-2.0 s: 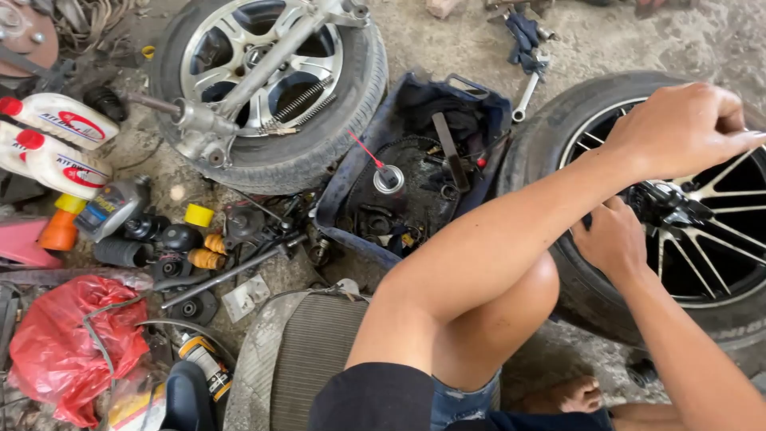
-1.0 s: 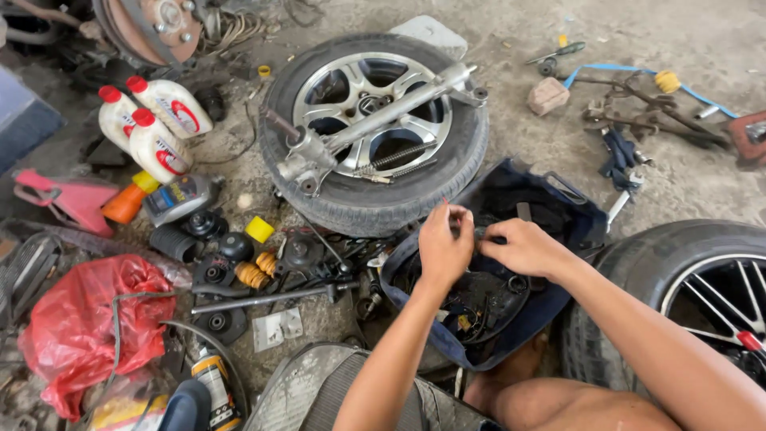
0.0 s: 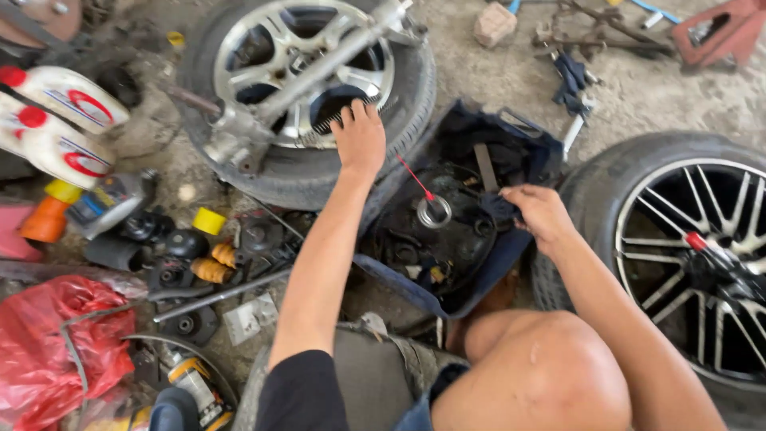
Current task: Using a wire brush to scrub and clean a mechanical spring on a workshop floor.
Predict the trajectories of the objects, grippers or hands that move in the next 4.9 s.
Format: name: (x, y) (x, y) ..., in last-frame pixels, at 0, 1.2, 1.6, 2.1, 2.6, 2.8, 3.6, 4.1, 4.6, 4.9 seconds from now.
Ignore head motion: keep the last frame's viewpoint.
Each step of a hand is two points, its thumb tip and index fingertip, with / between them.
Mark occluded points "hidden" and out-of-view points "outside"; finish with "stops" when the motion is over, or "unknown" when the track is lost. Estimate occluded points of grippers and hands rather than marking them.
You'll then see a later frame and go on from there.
metal coil spring: (341, 116) (521, 163) (538, 158) (669, 197) outside outside outside outside outside outside
wire brush: (486, 169) (486, 169) (542, 184) (677, 219) outside outside outside outside outside outside
left hand: (368, 122)/(368, 115) (522, 178)/(512, 177) (533, 174)/(525, 172) (652, 208)/(639, 200) outside outside outside outside outside outside
right hand: (502, 192)/(499, 194) (495, 215)/(499, 211) (518, 204)/(540, 171) (683, 239)/(725, 194) outside outside outside outside outside outside

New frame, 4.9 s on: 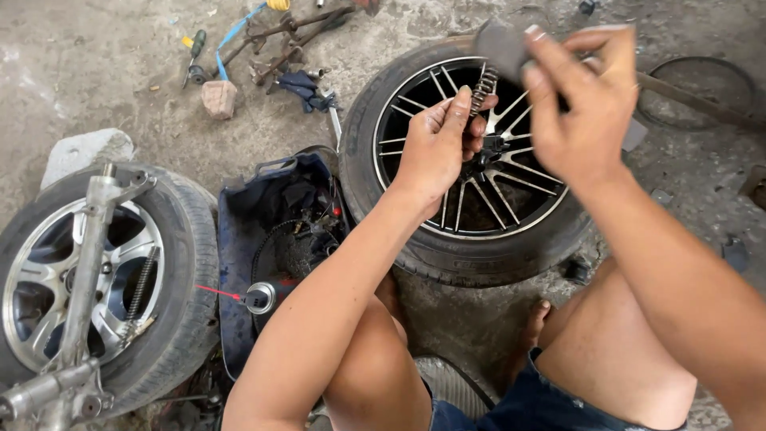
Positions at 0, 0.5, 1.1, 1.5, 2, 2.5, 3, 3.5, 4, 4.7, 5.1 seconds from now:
metal coil spring: (481, 93) (461, 89) (469, 92) (485, 80) (498, 94) (495, 105) (490, 72) (487, 96) (473, 94) (482, 68) (484, 85)
wire brush: (557, 84) (536, 69) (564, 72) (600, 58) (574, 75) (571, 87) (565, 48) (556, 90) (531, 87) (544, 73) (550, 71)
left hand: (468, 90)/(498, 103) (441, 87)/(477, 101) (458, 80)/(476, 101) (459, 82)/(484, 85) (468, 91)/(490, 99) (501, 121)/(498, 116) (475, 99)/(488, 106) (472, 94)/(489, 118) (459, 96)/(482, 120) (462, 85)/(489, 105) (469, 86)/(496, 107)
right hand: (537, 66)/(532, 35) (523, 54)/(525, 21) (537, 59)/(544, 47) (573, 44)/(581, 29) (522, 72)/(531, 51) (519, 77)/(524, 75) (543, 60)/(541, 70) (524, 80)/(544, 53) (520, 79)/(531, 68) (522, 61)/(535, 43) (529, 57)/(536, 46)

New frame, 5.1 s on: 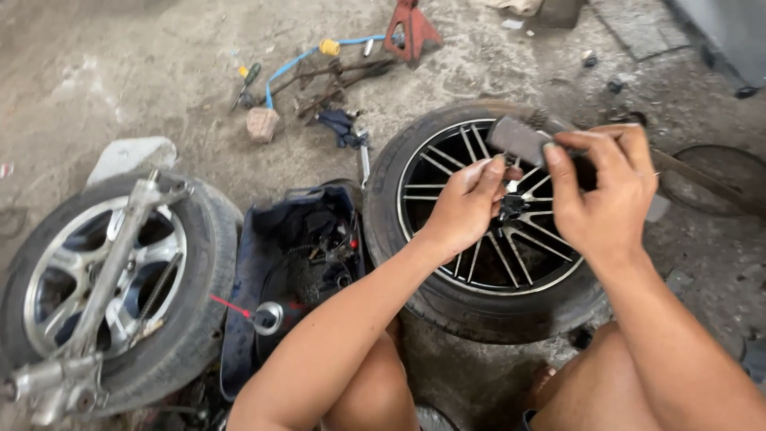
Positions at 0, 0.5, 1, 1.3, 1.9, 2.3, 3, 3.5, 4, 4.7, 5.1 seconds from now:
metal coil spring: (512, 162) (493, 146) (472, 155) (461, 157) (473, 151) (477, 163) (477, 161) (521, 165) (533, 163) (514, 170) (512, 151)
wire brush: (574, 168) (561, 140) (524, 161) (519, 168) (550, 158) (547, 160) (562, 156) (574, 163) (607, 151) (602, 164) (615, 152)
left hand: (498, 162)/(521, 181) (478, 150)/(501, 174) (463, 151)/(485, 168) (449, 156)/(474, 171) (459, 158)/(483, 174) (465, 159)/(495, 174) (465, 161)/(488, 185) (509, 156)/(510, 195) (527, 174)/(530, 203) (507, 194)/(502, 193) (499, 182)/(486, 170)
right hand: (556, 146)/(563, 138) (559, 127)/(561, 127) (510, 138)/(518, 140) (506, 148)/(508, 148) (535, 135)/(537, 136) (535, 143)/(537, 143) (571, 141)/(556, 125) (594, 149)/(600, 114) (642, 117)/(649, 86) (620, 123)/(624, 113) (636, 116)/(631, 116)

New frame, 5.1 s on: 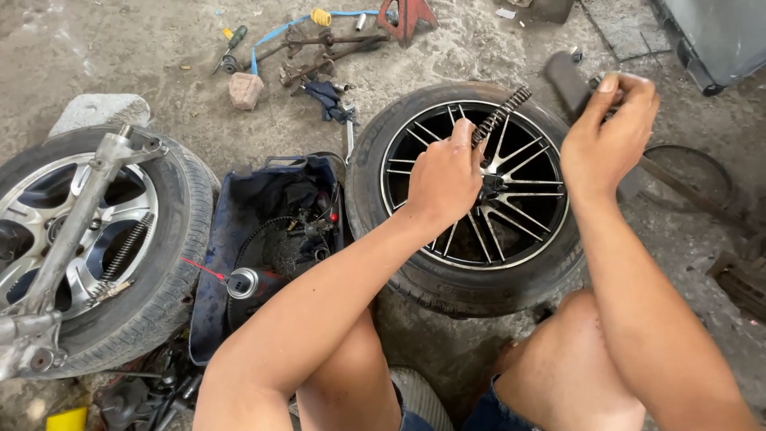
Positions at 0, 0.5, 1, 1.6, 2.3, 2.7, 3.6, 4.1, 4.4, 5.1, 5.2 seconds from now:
metal coil spring: (498, 116) (490, 148) (486, 150) (465, 139) (484, 132) (472, 137) (478, 131) (470, 139) (482, 129) (493, 117) (490, 119)
wire brush: (592, 120) (542, 151) (550, 129) (517, 153) (557, 139) (527, 141) (545, 141) (535, 145) (552, 135) (545, 143) (567, 130)
left hand: (483, 145)/(472, 135) (476, 169)/(472, 153) (473, 171)/(467, 158) (471, 153)/(461, 134) (486, 146)/(479, 128) (477, 145)/(471, 128) (474, 150)/(465, 134) (479, 147)/(473, 130) (488, 141)/(480, 123) stops
right hand: (614, 84)/(610, 86) (510, 123)/(518, 138) (510, 123)/(531, 127) (502, 128)/(500, 137) (553, 114)/(545, 130) (531, 128)/(526, 124) (547, 115)/(542, 120) (525, 116)/(529, 110) (544, 102)/(546, 101) (530, 113)/(533, 105) (570, 101)/(557, 97)

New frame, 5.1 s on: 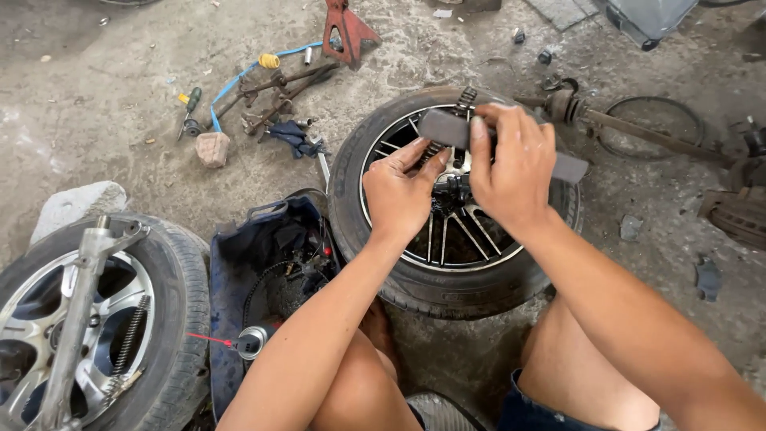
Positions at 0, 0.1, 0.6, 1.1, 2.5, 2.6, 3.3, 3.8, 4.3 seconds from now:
metal coil spring: (445, 132) (443, 134) (446, 157) (432, 141) (433, 152) (434, 153) (432, 151) (442, 159) (441, 153)
wire brush: (500, 146) (518, 126) (516, 149) (485, 175) (503, 140) (494, 145) (501, 134) (503, 145) (514, 131)
left hand: (444, 153)/(430, 134) (445, 155)/(431, 137) (450, 168)/(443, 146) (441, 140)/(446, 139) (418, 145)/(439, 151) (418, 149)/(434, 151) (428, 143)/(446, 164) (430, 150)/(453, 171) (427, 151)/(449, 176)
right hand: (477, 122)/(479, 113) (513, 99)/(501, 97) (478, 141)/(477, 140) (444, 170)/(448, 165) (473, 130)/(494, 122) (458, 141)/(482, 129) (467, 122)/(495, 113) (469, 139)/(490, 130) (480, 120)/(503, 112)

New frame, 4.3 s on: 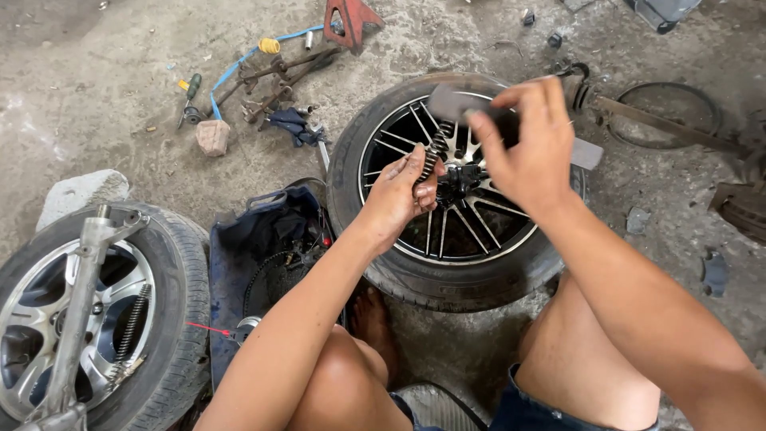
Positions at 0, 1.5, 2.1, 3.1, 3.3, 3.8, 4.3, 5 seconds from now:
metal coil spring: (436, 148) (448, 150) (449, 137) (452, 136) (444, 145) (444, 139) (451, 133) (448, 133)
wire brush: (512, 127) (519, 129) (522, 109) (498, 135) (501, 143) (522, 124) (523, 118) (517, 128)
left hand: (421, 147)/(444, 172) (459, 164)/(471, 175) (453, 155)/(470, 179) (442, 160)/(456, 164) (432, 153)/(454, 164) (431, 143)/(458, 163) (433, 150)/(456, 169) (438, 143)/(456, 157)
right hand: (476, 115)/(501, 106) (492, 121)/(514, 110) (508, 96)/(512, 86) (520, 119)/(511, 104) (468, 118)/(496, 101) (494, 103)/(515, 98) (494, 92)/(514, 89) (488, 104)/(507, 94)

